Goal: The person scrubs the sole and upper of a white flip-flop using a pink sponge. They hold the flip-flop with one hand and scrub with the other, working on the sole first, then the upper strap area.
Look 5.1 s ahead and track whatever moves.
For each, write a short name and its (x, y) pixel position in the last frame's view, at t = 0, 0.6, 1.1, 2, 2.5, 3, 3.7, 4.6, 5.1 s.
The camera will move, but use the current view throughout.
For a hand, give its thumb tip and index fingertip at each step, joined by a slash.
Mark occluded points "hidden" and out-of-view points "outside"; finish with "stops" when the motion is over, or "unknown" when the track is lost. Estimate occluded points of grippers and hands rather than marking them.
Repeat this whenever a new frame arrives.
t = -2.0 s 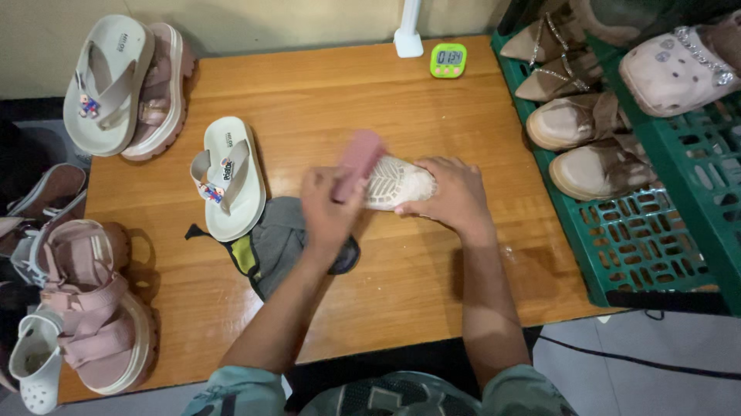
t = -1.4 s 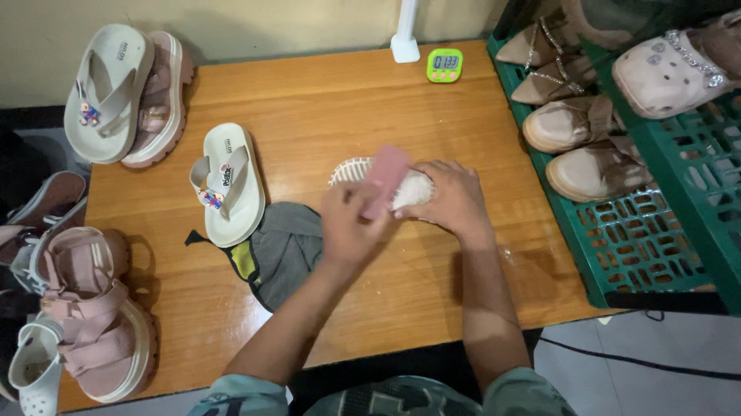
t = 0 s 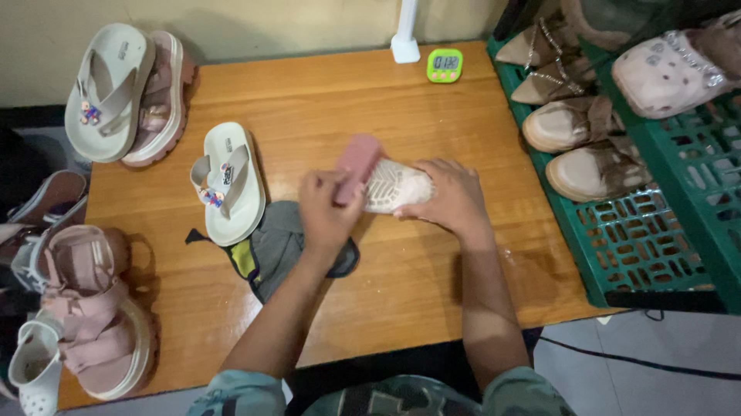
pink scrubbing brush: (357, 168) (376, 178) (400, 191) (392, 179) (392, 187) (425, 159) (415, 157) (400, 162) (415, 156)
left hand: (369, 196)/(356, 180) (377, 203)/(367, 189) (388, 214)/(381, 192) (386, 209)/(381, 189) (379, 227)/(360, 162) (388, 225)/(354, 171) stops
right hand: (396, 219)/(413, 170) (395, 220)/(409, 166) (396, 212)/(410, 169) (399, 214)/(422, 140) (394, 212)/(410, 172) (419, 178)/(434, 137) (410, 174)/(421, 148) (402, 181)/(409, 150) (413, 175)/(423, 145)

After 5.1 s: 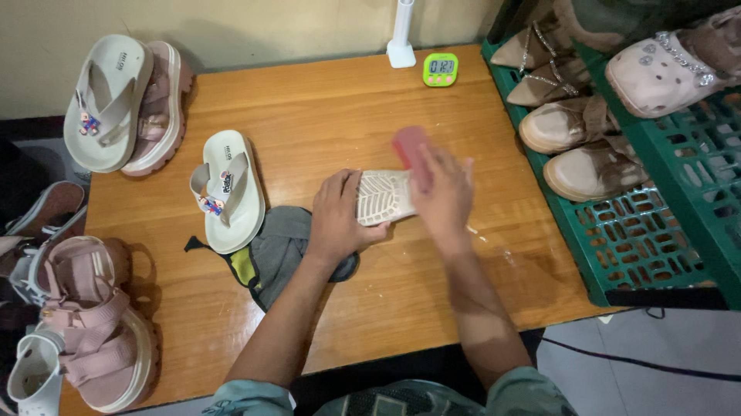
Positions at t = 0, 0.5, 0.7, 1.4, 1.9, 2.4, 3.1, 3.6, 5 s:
pink scrubbing brush: (415, 158) (435, 154) (407, 162) (427, 156) (415, 159) (389, 170) (414, 161) (388, 169) (427, 156)
right hand: (412, 177)/(422, 147) (426, 172)/(440, 143) (407, 184)/(418, 149) (417, 172)/(431, 143) (409, 176)/(421, 146) (395, 187)/(401, 158) (407, 179)/(417, 154) (390, 190)/(400, 156) (420, 173)/(432, 142)

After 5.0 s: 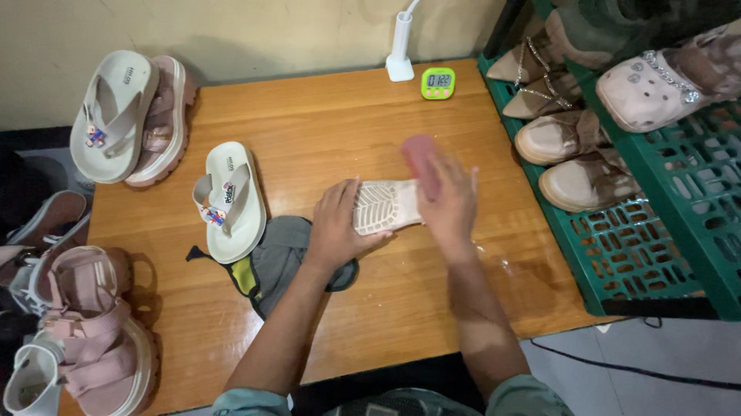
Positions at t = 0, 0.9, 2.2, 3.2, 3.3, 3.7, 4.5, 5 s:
pink scrubbing brush: (424, 166) (428, 168) (436, 175) (398, 186) (432, 176) (435, 175) (433, 176) (447, 174)
right hand: (417, 183)/(429, 153) (417, 185)/(431, 155) (426, 195)/(442, 166) (405, 207)/(411, 176) (425, 193)/(433, 168) (426, 193)/(438, 168) (424, 196)/(435, 169) (435, 192)/(448, 166)

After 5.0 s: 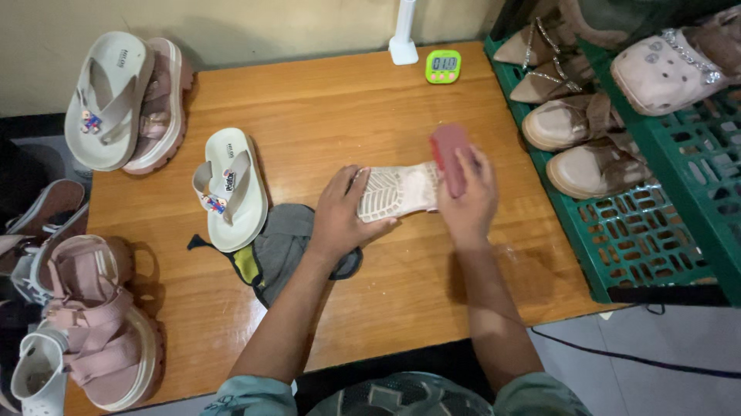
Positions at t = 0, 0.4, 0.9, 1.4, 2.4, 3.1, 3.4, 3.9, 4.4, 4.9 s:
pink scrubbing brush: (452, 159) (445, 162) (426, 166) (400, 174) (450, 157) (405, 171) (423, 167) (403, 171) (410, 172) (433, 164)
right hand: (439, 178)/(452, 151) (430, 180)/(443, 154) (423, 189)/(426, 164) (408, 197)/(409, 169) (437, 174)/(447, 152) (412, 191)/(415, 166) (417, 187)/(425, 166) (409, 191)/(413, 165) (410, 192)/(415, 170) (427, 185)/(432, 161)

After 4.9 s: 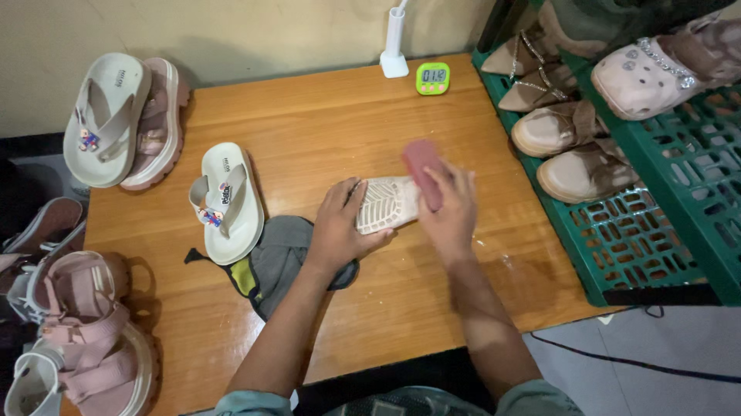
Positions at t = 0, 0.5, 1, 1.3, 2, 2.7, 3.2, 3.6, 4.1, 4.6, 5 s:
pink scrubbing brush: (425, 173) (443, 168) (414, 175) (443, 169) (396, 183) (407, 181) (407, 179) (411, 178) (446, 168) (419, 175) (415, 174)
right hand: (420, 194)/(424, 170) (431, 186)/(441, 164) (410, 197)/(415, 174) (430, 188)/(439, 166) (401, 203)/(404, 180) (408, 203)/(408, 181) (412, 201)/(415, 178) (415, 199)/(418, 177) (429, 186)/(440, 164) (417, 195)/(424, 176) (419, 199)/(421, 175)

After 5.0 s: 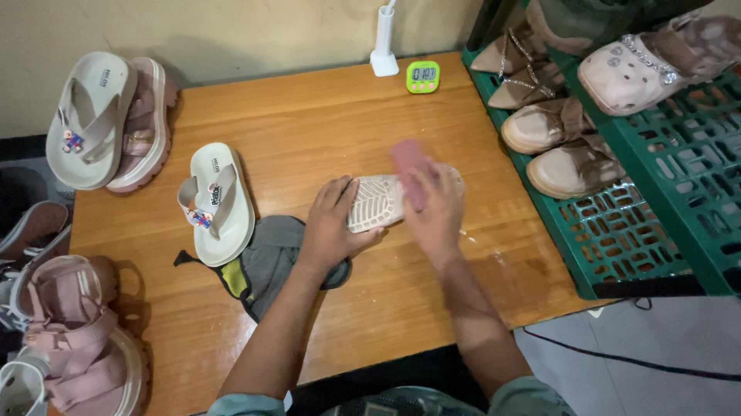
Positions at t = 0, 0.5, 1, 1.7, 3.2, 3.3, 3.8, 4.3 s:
pink scrubbing brush: (411, 173) (401, 177) (433, 169) (423, 173) (399, 179) (413, 173) (438, 167) (428, 167)
right hand: (415, 198)/(417, 174) (409, 201)/(411, 176) (420, 190)/(428, 167) (419, 190)/(425, 168) (403, 200)/(408, 176) (413, 193)/(416, 171) (426, 185)/(435, 164) (422, 192)/(428, 168)

